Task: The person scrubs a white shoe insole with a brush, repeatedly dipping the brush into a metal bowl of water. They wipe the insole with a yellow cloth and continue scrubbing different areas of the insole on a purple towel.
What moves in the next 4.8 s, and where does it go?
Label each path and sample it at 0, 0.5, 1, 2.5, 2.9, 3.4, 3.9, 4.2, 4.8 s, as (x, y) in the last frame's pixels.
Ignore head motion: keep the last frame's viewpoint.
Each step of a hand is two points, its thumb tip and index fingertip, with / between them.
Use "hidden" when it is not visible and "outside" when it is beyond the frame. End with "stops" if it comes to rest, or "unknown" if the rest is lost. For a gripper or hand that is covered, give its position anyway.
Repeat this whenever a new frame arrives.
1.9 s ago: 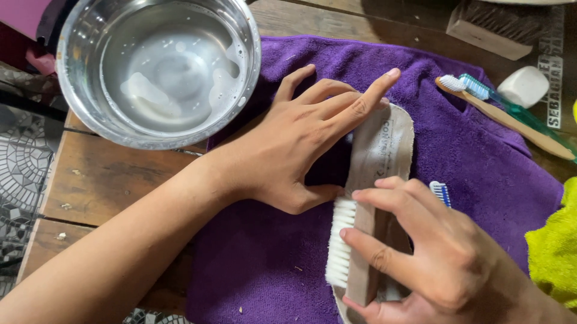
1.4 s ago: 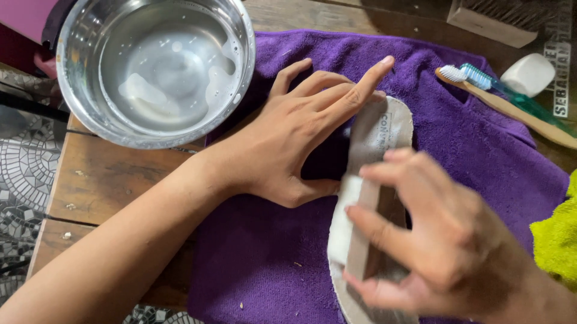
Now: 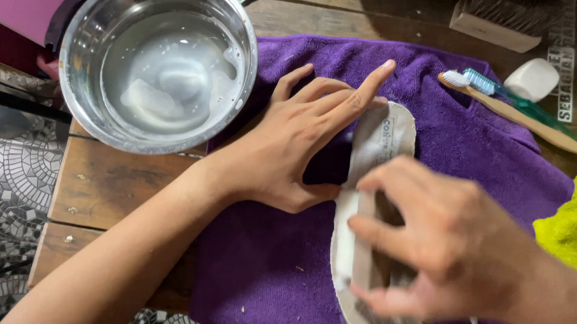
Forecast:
wooden scrub brush with white bristles: (357, 239) (355, 259) (355, 235) (409, 88) (197, 28) (192, 53) (190, 54) (187, 51) (202, 38)
left hand: (338, 197)/(382, 73) (337, 197)/(383, 73) (346, 193)/(383, 69) (354, 177)/(375, 97) (355, 174)/(376, 84) (350, 177)/(379, 94) (351, 177)/(377, 94) (354, 176)/(378, 85) (363, 171)/(382, 92)
right hand: (342, 265)/(361, 212) (343, 286)/(363, 232) (354, 256)/(373, 202) (423, 159)/(400, 9) (231, 96)/outside (222, 106)/outside (215, 108)/outside (215, 110)/outside (261, 107)/outside

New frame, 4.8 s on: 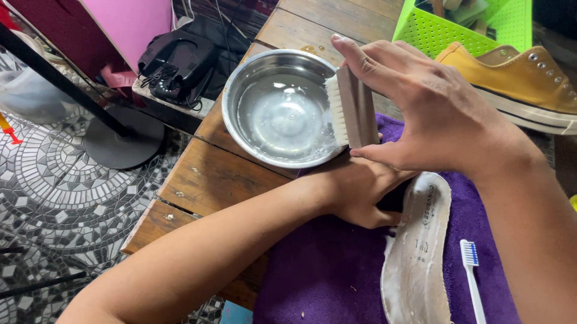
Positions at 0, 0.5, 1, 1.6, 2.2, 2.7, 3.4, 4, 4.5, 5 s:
wooden scrub brush with white bristles: (352, 108) (369, 106) (374, 124) (371, 125) (462, 138) (441, 199) (429, 205) (433, 200) (432, 207) (440, 197)
left hand: (401, 224)/(424, 168) (401, 224)/(423, 177) (415, 235)/(438, 190) (425, 261)/(463, 205) (420, 254)/(459, 195) (387, 209)/(416, 164) (399, 212)/(415, 175) (406, 214)/(416, 175) (404, 215)/(418, 175) (400, 214)/(420, 175)
right hand: (360, 157)/(337, 41) (371, 154)/(361, 36) (381, 161)/(367, 62) (375, 163)/(381, 70) (452, 180)/(540, 66) (428, 237)/(448, 181) (412, 228)/(433, 182) (415, 220)/(436, 180) (414, 228)/(437, 186) (417, 229)/(441, 189)

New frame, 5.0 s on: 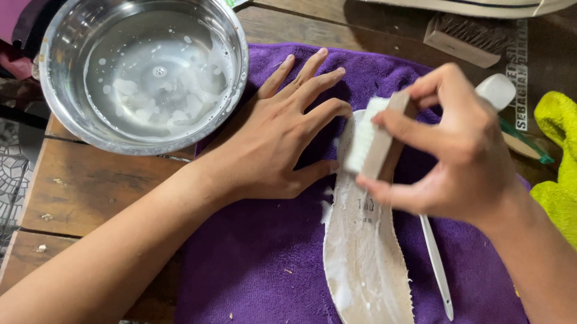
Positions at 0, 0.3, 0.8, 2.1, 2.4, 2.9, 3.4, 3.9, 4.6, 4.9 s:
wooden scrub brush with white bristles: (377, 139) (376, 154) (364, 163) (338, 237) (340, 253) (415, 233) (423, 213) (396, 214) (392, 212) (376, 247)
white Converse shoe insole: (364, 223) (364, 223) (364, 223) (364, 223) (364, 223) (367, 224) (378, 190) (351, 175) (345, 190) (346, 189)
left hand: (335, 169)/(349, 117) (336, 168)/(350, 117) (336, 167)/(350, 116) (334, 167)/(352, 117) (338, 161)/(351, 120) (361, 174)/(368, 126) (358, 148)/(357, 76) (359, 167)/(355, 106) (330, 304)/(395, 153) (327, 301)/(399, 152)
right hand: (356, 183)/(376, 128) (354, 197)/(370, 142) (346, 216)/(358, 161) (325, 280)/(335, 229) (332, 290)/(338, 243) (407, 295)/(406, 216) (399, 263)/(427, 192) (385, 269)/(406, 178) (374, 266)/(436, 155) (378, 305)/(386, 195)

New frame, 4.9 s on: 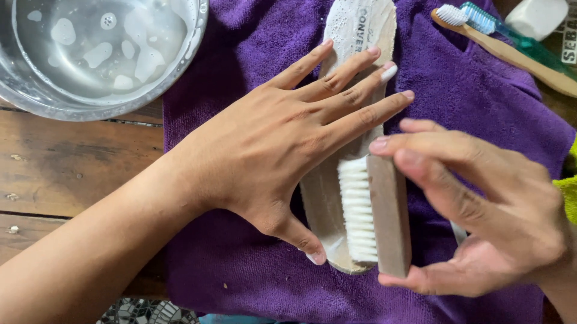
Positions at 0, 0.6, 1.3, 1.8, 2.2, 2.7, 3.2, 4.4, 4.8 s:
wooden scrub brush with white bristles: (379, 214) (362, 252) (363, 191) (360, 230) (361, 223) (364, 217) stops
white Converse shoe insole: (347, 148) (346, 150) (349, 140) (348, 133) stops
left hand: (325, 272)/(408, 95) (317, 213)/(393, 104) (317, 220)/(390, 96) (324, 111)/(338, 22) (325, 103)/(344, 96) (305, 120)/(319, 95) (290, 115)/(318, 85) (320, 117)/(364, 39) (321, 124)/(345, 62)
right hand: (381, 277)/(391, 152) (374, 309)/(346, 224) (352, 261)/(345, 178) (365, 298)/(333, 205) (367, 294)/(331, 200) (384, 288)/(351, 158) (379, 287)/(352, 159) (392, 288)/(351, 162) (369, 280)/(341, 172)

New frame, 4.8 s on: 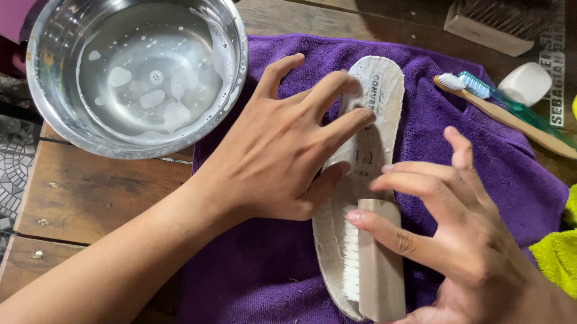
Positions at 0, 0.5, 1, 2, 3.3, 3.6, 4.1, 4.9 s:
wooden scrub brush with white bristles: (374, 261) (375, 252) (355, 292) (347, 306) (410, 227) (417, 227) (412, 144) (410, 121)
left hand: (337, 171)/(362, 121) (337, 178)/(372, 120) (348, 178)/(369, 121) (343, 178)/(372, 119) (341, 175)/(374, 120) (343, 174)/(374, 118) (344, 175)/(375, 113) (347, 176)/(374, 112)
right hand: outside/(356, 217) outside/(361, 236) outside/(331, 266) outside/(321, 277) (393, 278)/(411, 186) (402, 280)/(412, 186) (401, 202)/(402, 125) (392, 168)/(422, 77)

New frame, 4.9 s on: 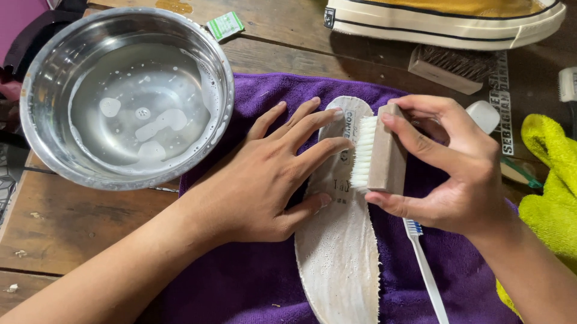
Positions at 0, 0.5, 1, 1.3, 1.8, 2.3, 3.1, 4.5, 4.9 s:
wooden scrub brush with white bristles: (380, 153) (380, 140) (377, 141) (379, 141) (374, 168) (376, 153) (380, 164) (374, 156) (377, 161)
left hand: (326, 202)/(348, 145) (325, 200)/(349, 145) (327, 202)/(342, 108) (326, 203)/(342, 108) (326, 203)/(342, 109) (325, 203)/(341, 110) (326, 203)/(343, 111) (322, 204)/(335, 101) (322, 205)/(338, 101)
right hand: (366, 195)/(387, 115) (364, 185)/(377, 116) (358, 191)/(366, 127) (357, 198)/(368, 136) (361, 212)/(372, 144) (363, 202)/(376, 144) (373, 207)/(380, 152) (363, 211)/(375, 155) (365, 203)/(376, 151)

